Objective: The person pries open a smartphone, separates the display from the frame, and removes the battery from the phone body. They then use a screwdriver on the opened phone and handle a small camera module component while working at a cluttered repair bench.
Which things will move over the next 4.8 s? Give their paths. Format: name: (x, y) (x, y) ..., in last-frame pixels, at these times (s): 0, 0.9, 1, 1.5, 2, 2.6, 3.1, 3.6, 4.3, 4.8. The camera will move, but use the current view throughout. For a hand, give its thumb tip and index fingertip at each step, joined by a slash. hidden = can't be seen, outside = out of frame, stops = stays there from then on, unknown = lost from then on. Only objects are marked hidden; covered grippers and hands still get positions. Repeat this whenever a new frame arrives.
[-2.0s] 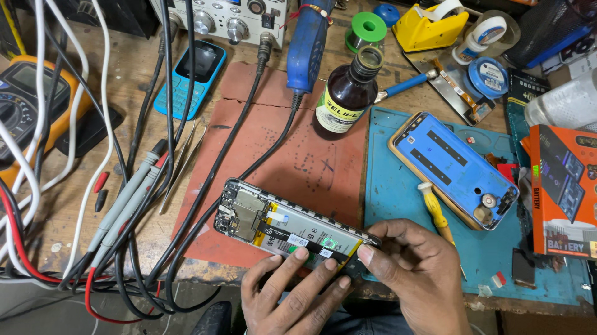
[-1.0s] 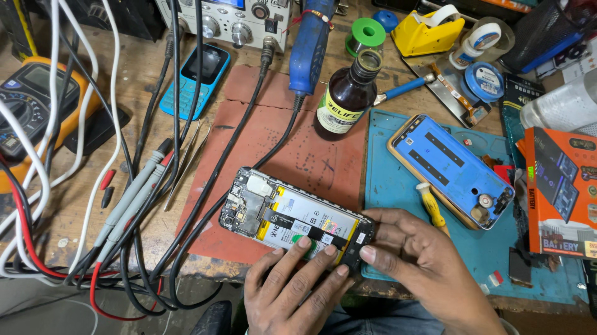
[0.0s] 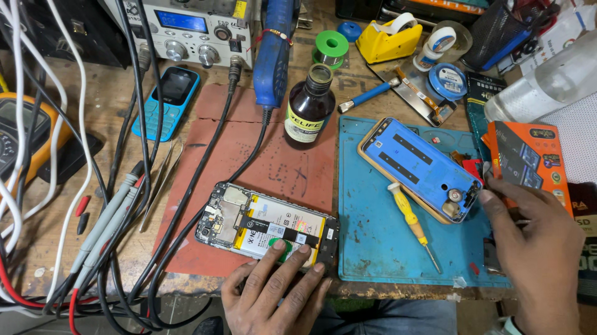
opened smartphone with exposed battery: (268, 228) (265, 230) (266, 230) (265, 229) (274, 229) (285, 231) (282, 231) (274, 231) (263, 230) (264, 229)
blue phone back housing: (422, 167) (422, 167) (422, 167) (422, 167) (422, 167) (422, 167) (422, 167) (422, 167) (490, 118) (455, 130)
small round metal disc: (454, 195) (476, 187) (493, 185) (460, 166) (267, 8) hidden hidden hidden hidden hidden
left hand: (323, 281)/(317, 267) (321, 282)/(315, 270) (321, 281)/(315, 269) (320, 282)/(313, 269) (329, 280)/(321, 268) (340, 282)/(331, 269) (336, 285)/(329, 270) (329, 287)/(321, 271) (316, 286)/(311, 273) (317, 285)/(311, 271)
right hand: (485, 197)/(497, 181) (483, 198)/(489, 190) (503, 200)/(510, 192) (464, 182)/(472, 169) (276, 11)/outside (270, 39)/(271, 25) outside (468, 154)/(472, 143) (535, 130)/(535, 130) (503, 142)/(507, 132)

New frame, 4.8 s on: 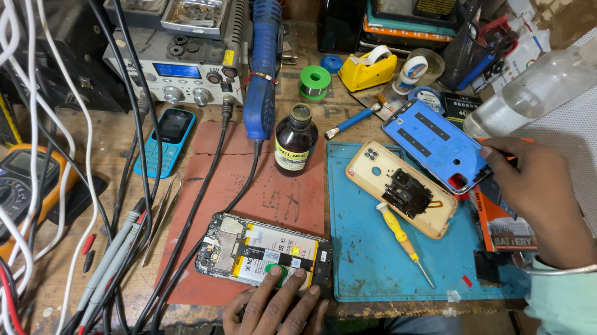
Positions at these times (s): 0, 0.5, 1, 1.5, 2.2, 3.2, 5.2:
opened smartphone with exposed battery: (264, 253) (264, 255) (263, 254) (259, 253) (250, 252) (251, 252) (262, 254)
blue phone back housing: (438, 146) (423, 151) stops
orange battery box: (506, 214) (506, 214) (506, 214) (512, 186) (568, 180) (562, 182) (562, 182)
left hand: (320, 306)/(312, 293) (320, 310)/(313, 295) (317, 310)/(311, 294) (315, 310)/(308, 292) (304, 304)/(297, 290) (305, 306)/(299, 291) (317, 305)/(310, 292)
right hand: (488, 153)/(491, 143) (425, 223)/(429, 220) (392, 254)/(410, 245) (462, 230)/(502, 207) (573, 222)/(571, 212) (423, 254)/(432, 239) (490, 29)/outside

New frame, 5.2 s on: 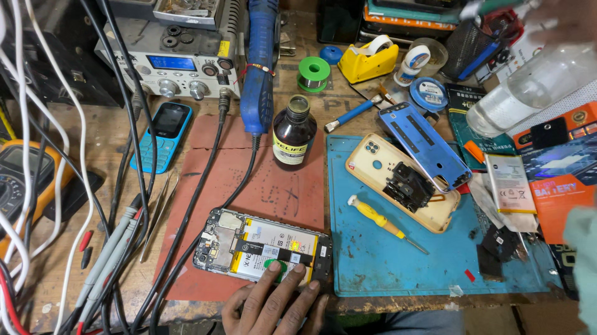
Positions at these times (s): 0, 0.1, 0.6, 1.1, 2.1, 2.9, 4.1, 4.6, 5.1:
opened smartphone with exposed battery: (263, 249) (262, 250) (259, 250) (259, 252) (262, 250) (254, 251) (250, 252) stops
beige phone case: (402, 183) (402, 183) (402, 183) (402, 183) (402, 183) (402, 183) (399, 204) stops
black motherboard cover with camera window: (409, 187) (409, 187) (409, 187) (409, 187) (409, 187) (409, 187) (405, 209) (421, 215) (452, 174)
green precision screwdriver: (490, 6) (433, 123) (370, 174) (437, 134) (460, 130) (478, 199) (449, 221) (450, 193) (517, 169)
left hand: (318, 300)/(310, 286) (318, 301)/(310, 287) (315, 305)/(309, 290) (318, 306)/(310, 292) (318, 306)/(312, 290) (311, 299)/(304, 287) (307, 300)/(299, 289) stops
right hand: (495, 15)/outside (443, 116)/(470, 70) (360, 202)/(396, 139) (417, 157)/(474, 103) (440, 150)/(498, 94) (457, 199)/(485, 175) (420, 229)/(420, 189) (438, 221)/(432, 189) (483, 188)/(482, 175)

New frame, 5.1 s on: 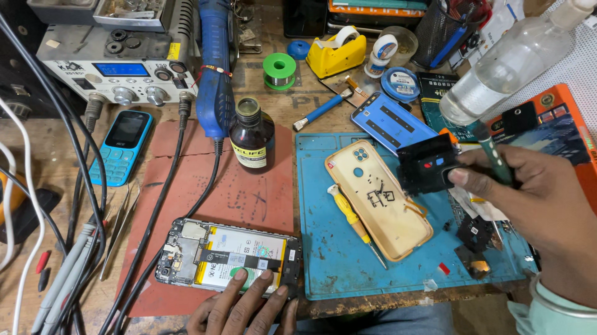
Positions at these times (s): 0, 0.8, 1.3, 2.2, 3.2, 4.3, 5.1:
beige phone case: (379, 200) (379, 200) (379, 200) (373, 195) (373, 192) (362, 192) (362, 192)
black motherboard cover with camera window: (427, 166) (420, 212) (424, 207) (438, 210) (439, 207) (413, 183) (417, 211)
green precision screwdriver: (494, 156) (444, 221) (444, 215) (453, 229) (450, 225) (450, 207) (450, 232)
right hand: (462, 177)/(461, 164) (420, 234)/(443, 207) (419, 228)/(450, 202) (429, 231)/(482, 208) (427, 227)/(473, 203) (424, 199)/(443, 198) (427, 230)/(447, 225)

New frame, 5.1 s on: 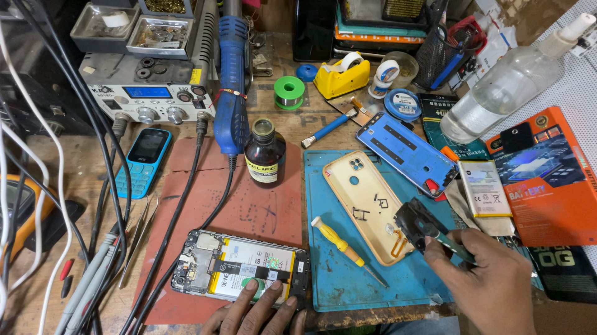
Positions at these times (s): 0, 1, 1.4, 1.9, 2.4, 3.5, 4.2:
opened smartphone with exposed battery: (240, 267) (242, 268) (244, 267) (246, 268) (253, 264) (258, 262) (259, 262)
black motherboard cover with camera window: (420, 223) (405, 238) (392, 240) stops
green precision screwdriver: (454, 247) (458, 223) (407, 209) (396, 207) (395, 220) (395, 246) (397, 253)
left hand: (297, 320)/(289, 303) (299, 320)/(291, 303) (301, 317)/(294, 303) (305, 318)/(298, 303) (311, 313)/(302, 301) (320, 308)/(308, 299) (323, 311)/(311, 301)
right hand: (431, 244)/(452, 240) (423, 231)/(457, 245) (395, 219)/(419, 215) (392, 216)/(411, 211) (383, 228)/(398, 222) (363, 251)/(379, 247) (363, 258)/(369, 245)

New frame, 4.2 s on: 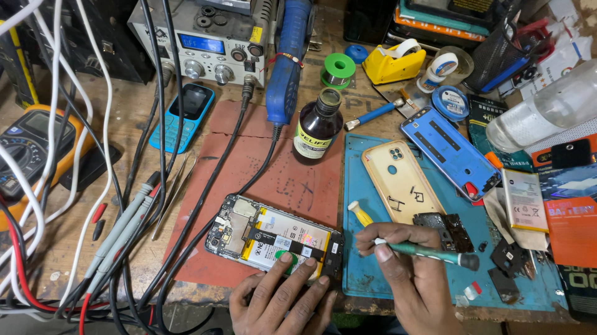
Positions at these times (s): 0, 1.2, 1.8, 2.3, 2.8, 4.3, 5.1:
green precision screwdriver: (420, 251) (409, 244) (407, 283) (407, 290) (400, 299) (412, 239) (412, 240)
left hand: (331, 297)/(322, 285) (332, 296)/(322, 284) (330, 296)/(303, 271) (326, 295)/(309, 305) (323, 296)/(304, 313) stops
right hand: (383, 251)/(391, 239) (376, 248)/(383, 236) (368, 295)/(374, 282) (368, 304)/(374, 289) (363, 304)/(371, 287) (375, 248)/(409, 227) (376, 250)/(408, 228)

